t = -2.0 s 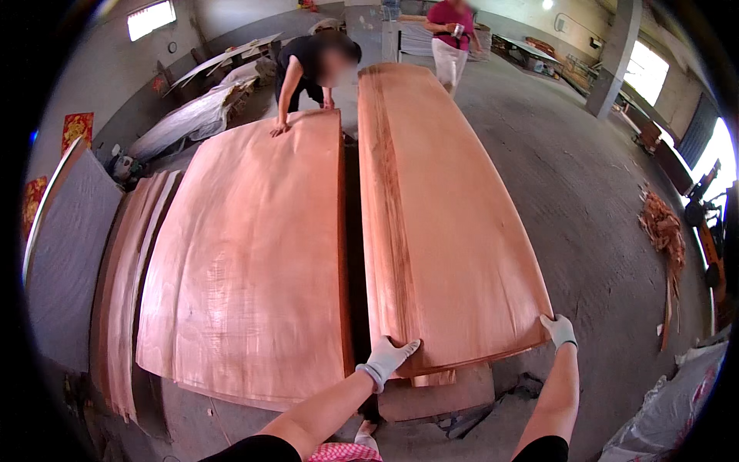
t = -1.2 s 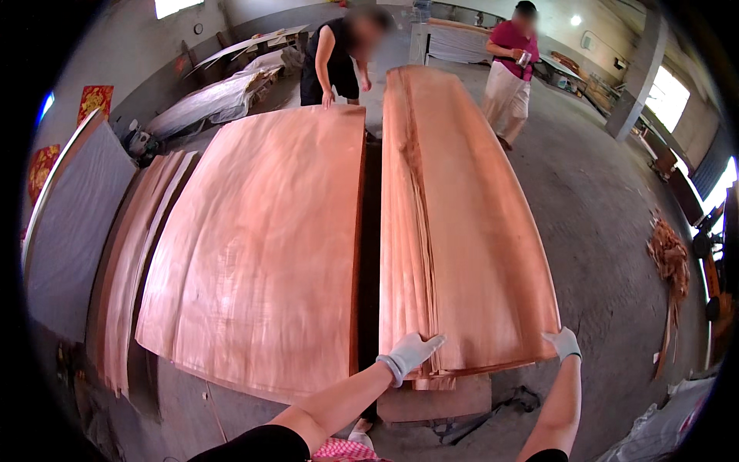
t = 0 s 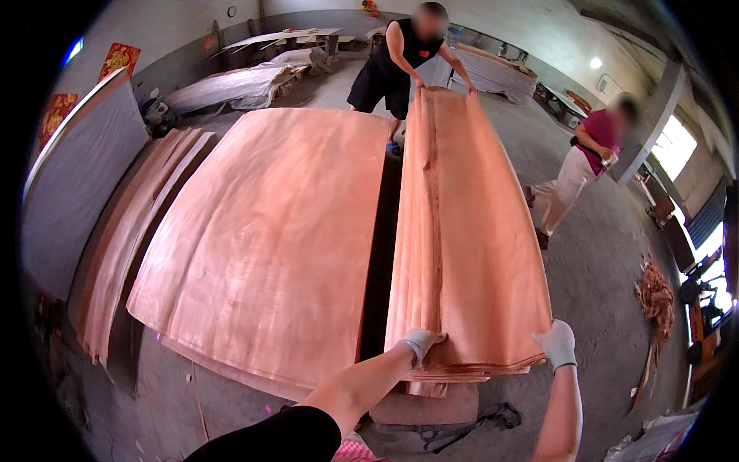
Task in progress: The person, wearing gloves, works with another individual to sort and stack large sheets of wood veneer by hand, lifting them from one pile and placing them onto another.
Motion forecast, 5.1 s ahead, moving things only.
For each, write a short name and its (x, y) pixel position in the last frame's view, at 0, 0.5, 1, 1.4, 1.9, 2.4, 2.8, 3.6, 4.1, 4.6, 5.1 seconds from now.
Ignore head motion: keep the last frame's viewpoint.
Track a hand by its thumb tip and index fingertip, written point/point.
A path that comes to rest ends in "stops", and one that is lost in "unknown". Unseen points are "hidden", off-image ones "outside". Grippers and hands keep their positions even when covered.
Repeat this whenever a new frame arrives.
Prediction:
bundle of wood veneer sheets: (483, 219) (380, 213) (238, 242) (231, 253) (221, 249) (263, 259) (286, 266) (286, 267) (291, 263) (283, 267) (268, 272)
left hand: (446, 334)/(435, 341) (314, 318)/(316, 324) (172, 308)/(173, 311) (180, 327)/(172, 316) (184, 319)/(186, 319) (178, 321)/(169, 317) (175, 318)/(172, 316) (169, 304)/(165, 306) (172, 296)/(170, 297) (176, 304)/(173, 305) (182, 308)/(177, 308)
right hand: (536, 336)/(549, 331) (438, 350)/(454, 342) (236, 347)/(245, 345) (239, 350)/(250, 340) (184, 338)/(199, 320) (249, 356)/(261, 355) (350, 385)/(356, 390) (350, 384)/(357, 393) (349, 379)/(345, 386) (354, 375)/(352, 385) (244, 337)/(259, 345)

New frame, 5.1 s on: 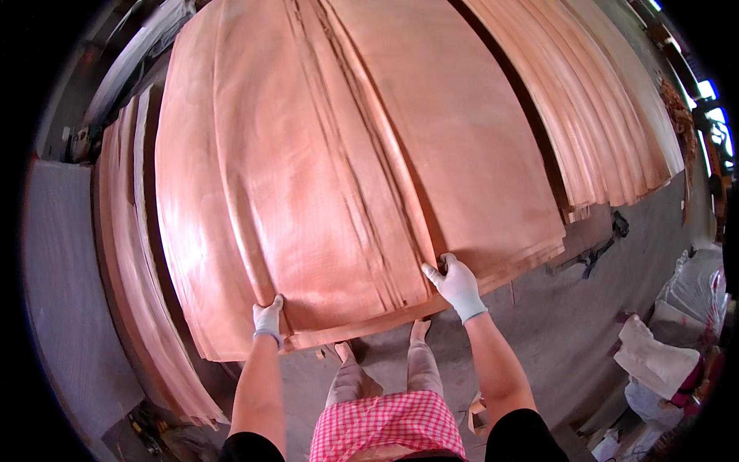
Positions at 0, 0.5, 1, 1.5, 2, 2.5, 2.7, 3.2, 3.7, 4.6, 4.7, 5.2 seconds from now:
bundle of wood veneer sheets: (369, 156) (364, 148) (247, 143) (258, 185) (338, 157) (416, 121) (452, 124) (448, 126) (404, 143) (391, 149) (399, 143) (431, 142)
left hand: (280, 296)/(269, 301) (295, 292)/(281, 295) (252, 310)/(259, 301) (231, 365)/(232, 365) (291, 322)/(275, 298) (399, 297)/(381, 266) (451, 266)/(436, 233) (456, 263)/(443, 231) (312, 313)/(313, 317) (300, 310)/(307, 302) (306, 301)/(312, 295) (318, 300)/(299, 302)
right hand: (426, 266)/(445, 261) (401, 290)/(419, 281) (272, 336)/(283, 320) (302, 346)/(310, 335) (392, 298)/(413, 278) (528, 234)/(524, 244) (531, 229)/(536, 229) (536, 230)/(528, 239) (507, 244)/(500, 247) (510, 240)/(496, 250) (515, 242)/(501, 251) (546, 229)/(551, 227)

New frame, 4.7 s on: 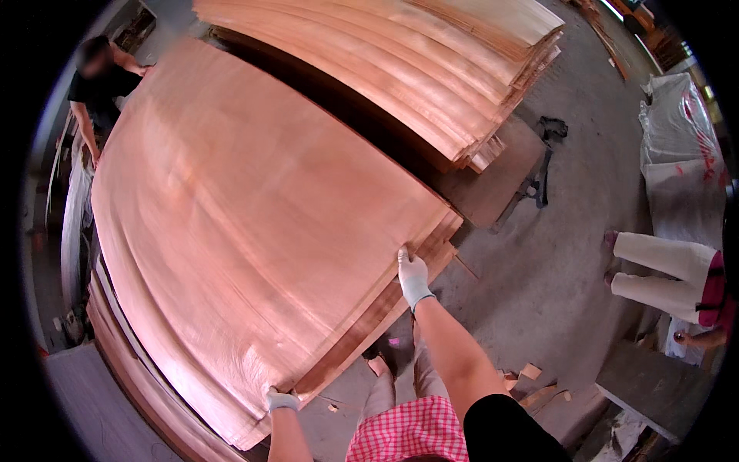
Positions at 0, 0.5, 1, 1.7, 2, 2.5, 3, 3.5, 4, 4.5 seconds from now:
bundle of wood veneer sheets: (248, 231) (264, 215) (258, 202) (259, 198) (209, 219) stops
bundle of wood veneer sheets: (450, 12) (450, 12) (450, 12) (450, 12) (450, 12) outside outside outside outside (148, 317)
left hand: (271, 384)/(275, 376) (270, 383)/(261, 389) (349, 301)/(317, 279) (351, 292)/(320, 270) (335, 242)/(327, 237) (452, 83)/(442, 99) (472, 54)/(461, 93) (467, 60)/(459, 88) (414, 30)/(419, 64) (259, 406)/(269, 405)
right hand: (401, 246)/(399, 259) (415, 218)/(429, 206) (421, 214)/(422, 225) (416, 245)/(418, 232) (535, 151)/(531, 145) (550, 29)/(551, 34) (540, 21)/(540, 30) (540, 10)/(544, 9) outside (349, 349)/(350, 327)

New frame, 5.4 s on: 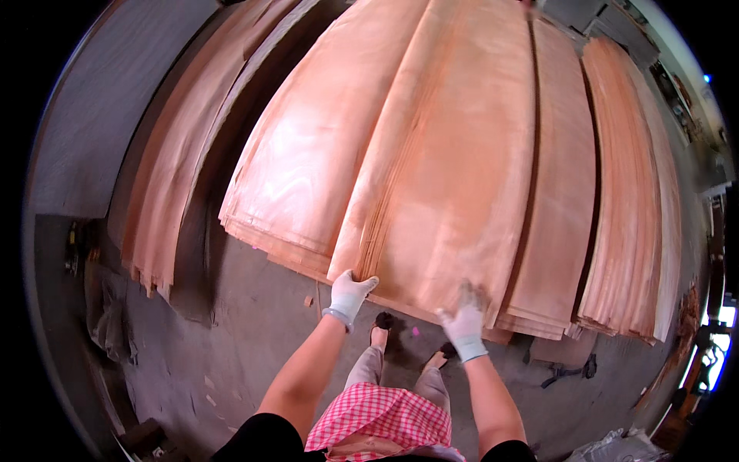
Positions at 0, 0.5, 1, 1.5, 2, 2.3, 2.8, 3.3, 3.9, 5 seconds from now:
bundle of wood veneer sheets: (450, 156) (510, 182) (507, 186) (519, 191) (512, 193) (506, 187) (506, 200) (479, 170) (384, 111) (489, 179)
left hand: (376, 279)/(365, 279) (346, 241)/(322, 229) (334, 233)/(330, 233) (344, 226)/(337, 221) (349, 223)/(339, 227) (332, 226)/(323, 227) (354, 234)/(345, 232) (359, 241)/(345, 240) (333, 262)/(346, 258) (304, 245)/(306, 248)
right hand: (438, 311)/(466, 282) (548, 339)/(562, 332) (546, 326)/(536, 326) (559, 330)/(555, 334) (545, 330)/(535, 330) (546, 329)/(535, 328) (515, 301)/(531, 292) (434, 314)/(437, 305) (236, 248)/(245, 226) (489, 305)/(505, 300)

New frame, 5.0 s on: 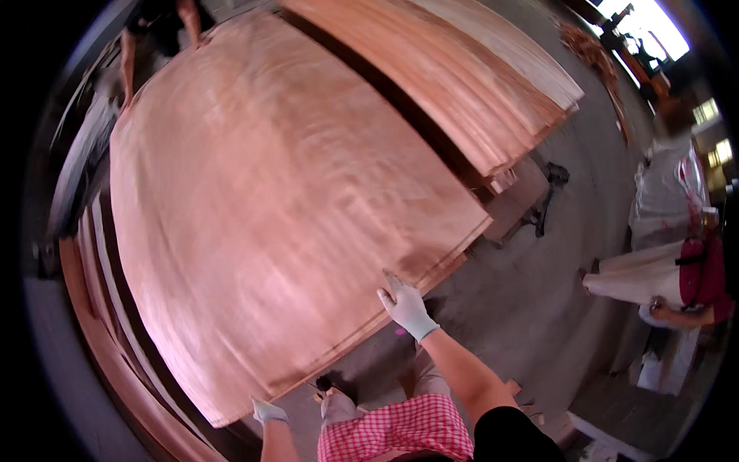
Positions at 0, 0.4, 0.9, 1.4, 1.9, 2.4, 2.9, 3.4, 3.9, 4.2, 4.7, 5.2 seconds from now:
bundle of wood veneer sheets: (283, 208) (326, 170) (337, 165) (332, 166) (309, 123) (309, 123) (309, 123) (309, 123) (309, 123) (309, 123) (309, 123) hidden
bundle of wood veneer sheets: (502, 46) (502, 46) (502, 46) (502, 46) (502, 46) (484, 44) (496, 20) (374, 40) (231, 242) (227, 271) (228, 238) (297, 185)
left hand: (253, 394)/(258, 392) (377, 286)/(347, 270) (407, 261)/(389, 233) (413, 256)/(396, 233) (441, 186)/(427, 183) (522, 131)/(508, 147) (549, 98)/(535, 112) (396, 233)/(386, 226) (267, 383)/(261, 387) (284, 378)/(263, 388) (290, 349)/(289, 342) (257, 373)/(249, 377)
right hand: (385, 292)/(396, 269) (477, 223)/(492, 221) (477, 224)/(474, 231) (481, 226)/(480, 227) (565, 138)/(564, 134) (571, 108)/(580, 95) (589, 80)/(588, 71) (569, 141)/(562, 118) (392, 309)/(400, 292) (361, 328)/(356, 296) (329, 347)/(324, 325) (483, 227)/(487, 221)

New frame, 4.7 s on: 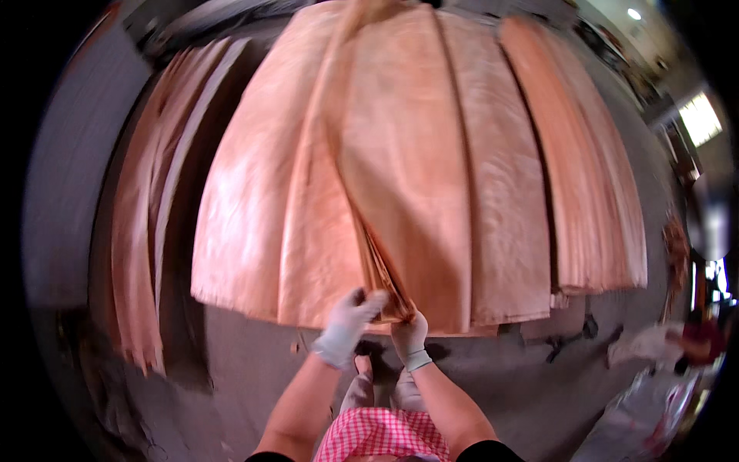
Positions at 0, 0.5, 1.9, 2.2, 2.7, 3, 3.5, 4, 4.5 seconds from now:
bundle of wood veneer sheets: (381, 173) (422, 182) (404, 175) (419, 176) (409, 194) (397, 190) (374, 147) (307, 157) (361, 176)
left hand: (369, 294)/(362, 288) (280, 292)/(265, 289) (263, 249)/(253, 249) (261, 247)/(247, 247) (272, 262)/(246, 248) (297, 263)/(272, 245) (282, 274)/(263, 263) (249, 333)/(255, 322) (272, 266)/(255, 245)
right hand: (388, 315)/(396, 296) (540, 309)/(541, 307) (522, 292)/(512, 302) (526, 296)/(516, 305) (533, 300)/(525, 306) (433, 283)/(443, 277) (342, 282)/(353, 281) (161, 293)/(173, 287) (407, 270)/(433, 256)

